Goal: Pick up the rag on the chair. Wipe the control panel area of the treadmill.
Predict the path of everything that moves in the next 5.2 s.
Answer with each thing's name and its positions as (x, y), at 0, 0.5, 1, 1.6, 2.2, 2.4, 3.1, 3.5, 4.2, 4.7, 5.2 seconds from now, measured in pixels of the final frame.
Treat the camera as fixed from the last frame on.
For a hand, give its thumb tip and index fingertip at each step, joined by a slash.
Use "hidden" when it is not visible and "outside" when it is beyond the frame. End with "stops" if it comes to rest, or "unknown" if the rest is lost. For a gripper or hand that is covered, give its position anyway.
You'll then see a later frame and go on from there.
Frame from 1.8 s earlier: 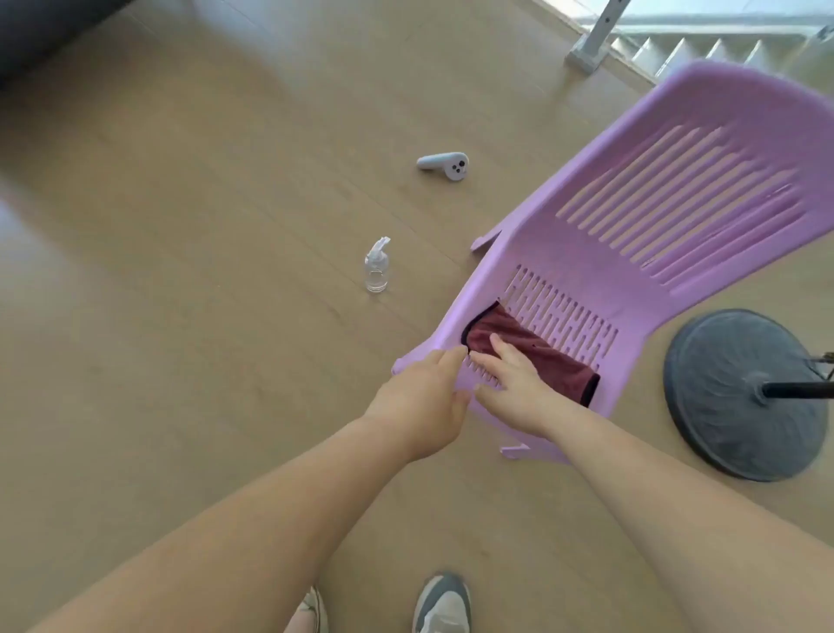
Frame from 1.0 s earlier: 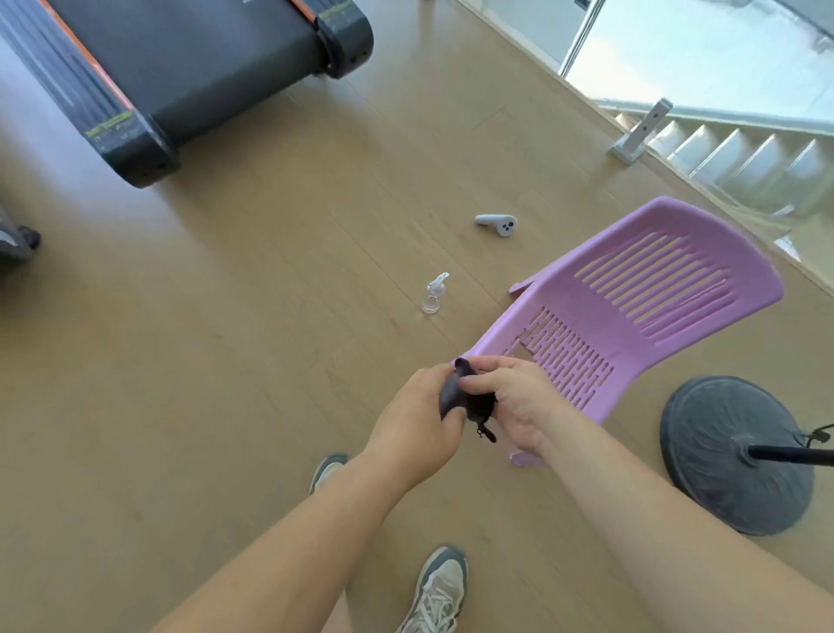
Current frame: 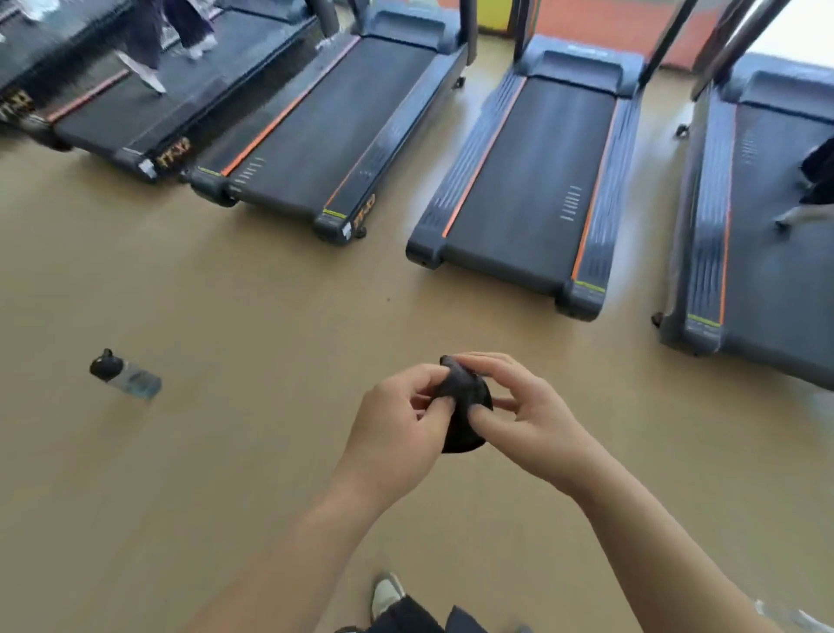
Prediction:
dark gray and maroon rag: (463, 407) (335, 146) (262, 9) outside outside outside outside outside outside stops
left hand: (448, 399)/(470, 384) (346, 178)/(334, 161) (261, 28)/(268, 18) outside outside outside outside outside outside outside outside
right hand: (474, 410)/(450, 366) (354, 145)/(359, 152) (282, 12)/(299, 26) outside outside outside outside outside outside outside outside

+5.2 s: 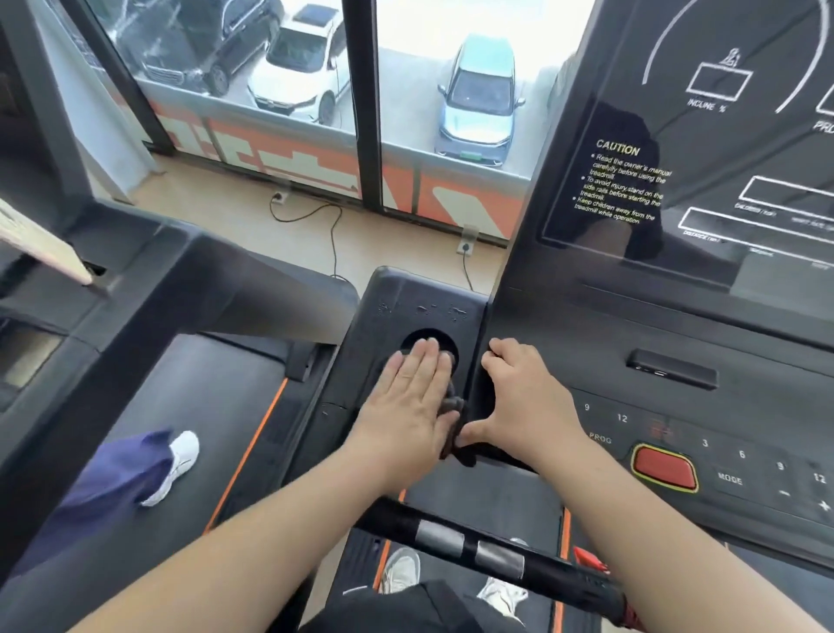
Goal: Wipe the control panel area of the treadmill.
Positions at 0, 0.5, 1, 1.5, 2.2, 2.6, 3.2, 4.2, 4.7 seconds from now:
dark gray and maroon rag: (443, 398) (402, 340) (456, 295) (455, 306) (437, 323) (442, 344) (427, 332) (425, 374) (437, 352)
left hand: (453, 409)/(442, 351) (396, 331)/(367, 291) (455, 289)/(447, 254) (459, 326)/(449, 283) (422, 344)/(411, 311) (422, 369)/(455, 357) (435, 309)/(442, 316) (387, 337)/(400, 365) (467, 393)/(459, 345)
right hand: (449, 443)/(480, 364) (446, 439)/(488, 325) (449, 434)/(488, 324) (446, 433)/(488, 322) (447, 435)/(486, 325) (446, 437)/(488, 325) (447, 435)/(490, 327) (447, 438)/(488, 327) (450, 429)/(484, 330)

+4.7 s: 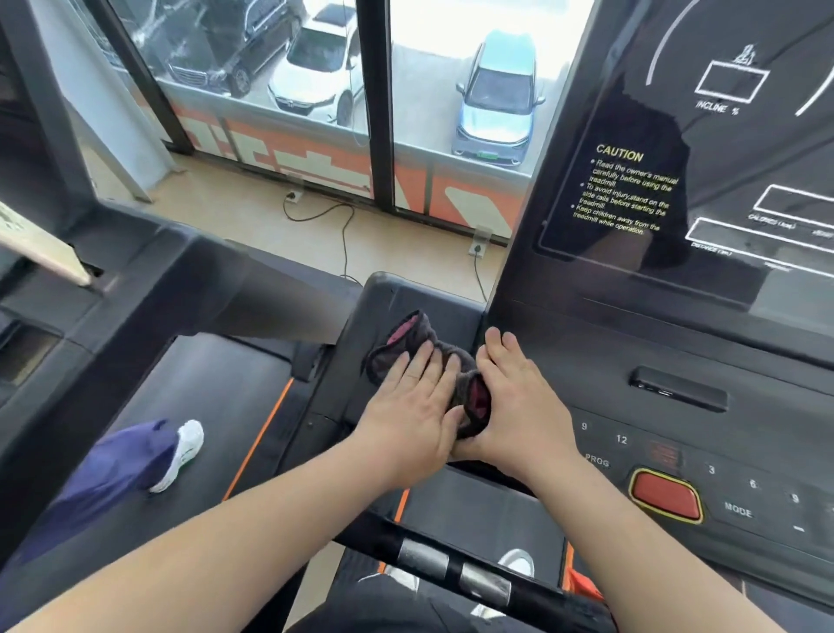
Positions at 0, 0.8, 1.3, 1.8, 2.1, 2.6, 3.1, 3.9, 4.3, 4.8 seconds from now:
dark gray and maroon rag: (427, 362) (414, 321) (394, 334) (454, 333) (445, 351) (420, 368) (376, 271) (424, 303) (406, 284) (354, 315)
left hand: (456, 406)/(452, 354) (424, 360)/(453, 312) (447, 380)/(421, 317) (522, 336)/(483, 299) (502, 377)/(478, 325) (451, 408)/(434, 359) (362, 255)/(363, 246) (348, 355)/(350, 331) (347, 353)/(347, 325) (260, 399)/(280, 374)
right hand: (436, 443)/(477, 340) (433, 452)/(482, 335) (445, 442)/(483, 348) (579, 385)/(552, 366) (574, 385)/(557, 392) (485, 395)/(473, 368) (462, 325)/(457, 286) (388, 302)/(400, 268) (377, 310)/(371, 288) (337, 353)/(320, 336)

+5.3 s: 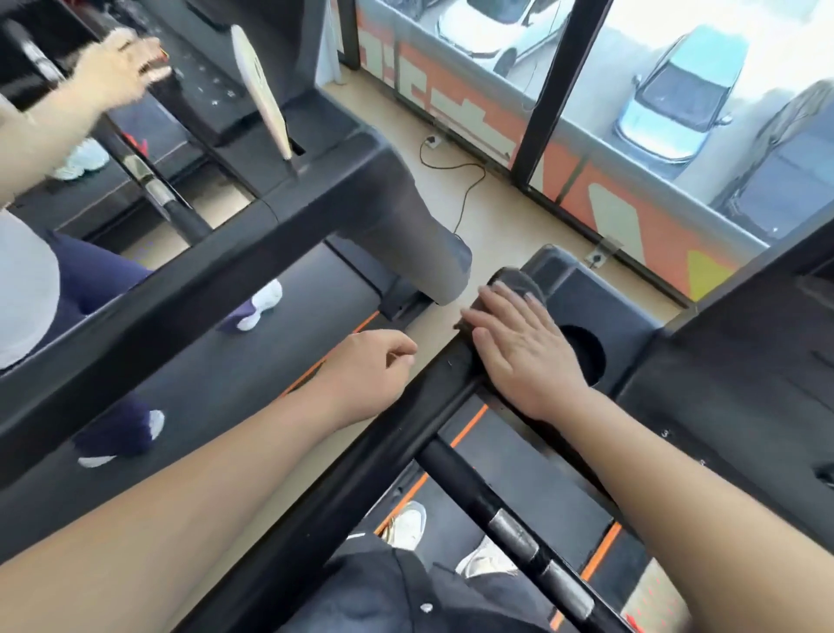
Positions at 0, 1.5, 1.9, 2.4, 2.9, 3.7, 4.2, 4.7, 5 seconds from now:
dark gray and maroon rag: (511, 292) (475, 390) (450, 429) (435, 447) (382, 506) (360, 502) (353, 469) (294, 527) (212, 622)
left hand: (405, 358)/(416, 349) (490, 353)/(452, 317) (437, 409)/(398, 369) (419, 432)/(377, 398) (373, 482)/(343, 424) (354, 496)/(340, 427) (167, 567)/(196, 520) (126, 630)/(161, 598) outside/(126, 612)
right hand: (482, 327)/(466, 304) (542, 394)/(524, 376) (508, 434)/(492, 418) (516, 480)/(501, 454) (444, 528)/(434, 499) (378, 540)/(374, 492) (289, 496)/(305, 472) (212, 583)/(251, 540) outside/(158, 626)

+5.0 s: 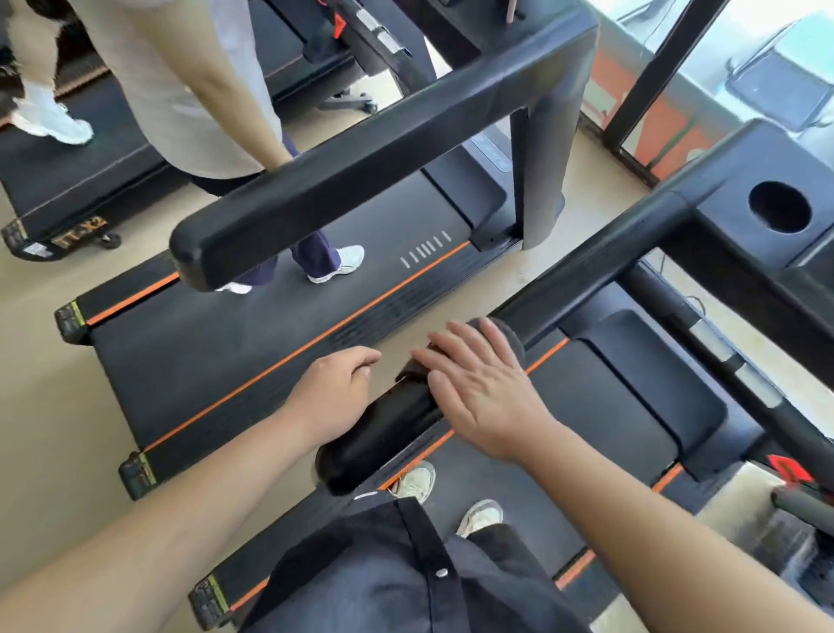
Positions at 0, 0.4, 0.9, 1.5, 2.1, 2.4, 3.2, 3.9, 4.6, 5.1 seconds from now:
dark gray and maroon rag: (482, 343) (459, 366) (442, 371) (474, 338) (445, 354) (384, 444) (377, 461) (373, 457) (474, 382) (542, 335)
left hand: (361, 367)/(379, 352) (324, 405)/(341, 383) (272, 423)/(299, 396) (271, 419)/(299, 395) (292, 418)/(319, 392) (360, 429)/(370, 402) (373, 446)/(359, 406) (365, 401)/(365, 413) (489, 371)/(452, 329) (558, 323)/(521, 276)
right hand: (437, 370)/(422, 352) (398, 424)/(403, 382) (377, 401)/(393, 386) (424, 357)/(425, 348) (390, 386)/(402, 366) (404, 452)/(405, 405) (437, 455)/(424, 443) (440, 458)/(427, 438) (544, 421)/(531, 403) (653, 376)/(634, 362)

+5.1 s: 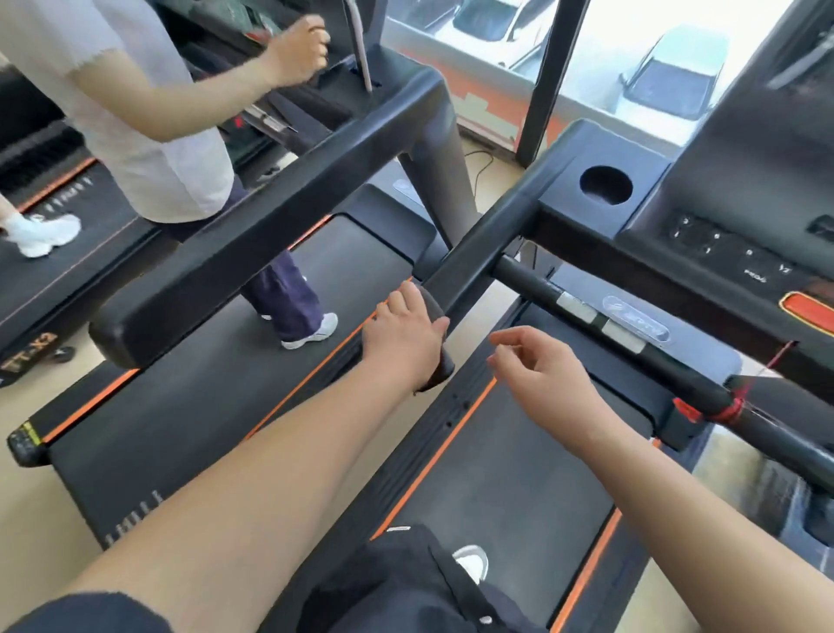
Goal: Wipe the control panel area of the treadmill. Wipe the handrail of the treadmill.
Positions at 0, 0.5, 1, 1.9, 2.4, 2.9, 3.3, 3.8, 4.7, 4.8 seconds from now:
dark gray and maroon rag: (431, 337) (488, 281) (524, 241) (651, 185) (637, 166) (572, 170) (542, 254) (525, 255) (625, 309) (593, 326)
left hand: (440, 322)/(401, 289) (493, 236)/(464, 227) (539, 199)/(513, 171) (679, 235)/(669, 208) (645, 193)/(645, 173) (589, 147)/(553, 173) (565, 255)/(549, 275) (567, 277)/(543, 292) (647, 340)/(638, 340) (593, 314)/(592, 315)
right hand: (503, 346)/(489, 338) (548, 251)/(538, 243) (612, 247)/(616, 231) (721, 212)/(710, 201) (682, 228)/(669, 220) (630, 285)/(621, 279) (619, 352)/(649, 342) (643, 357)/(651, 352) (651, 353)/(655, 353) (640, 357)/(652, 350)

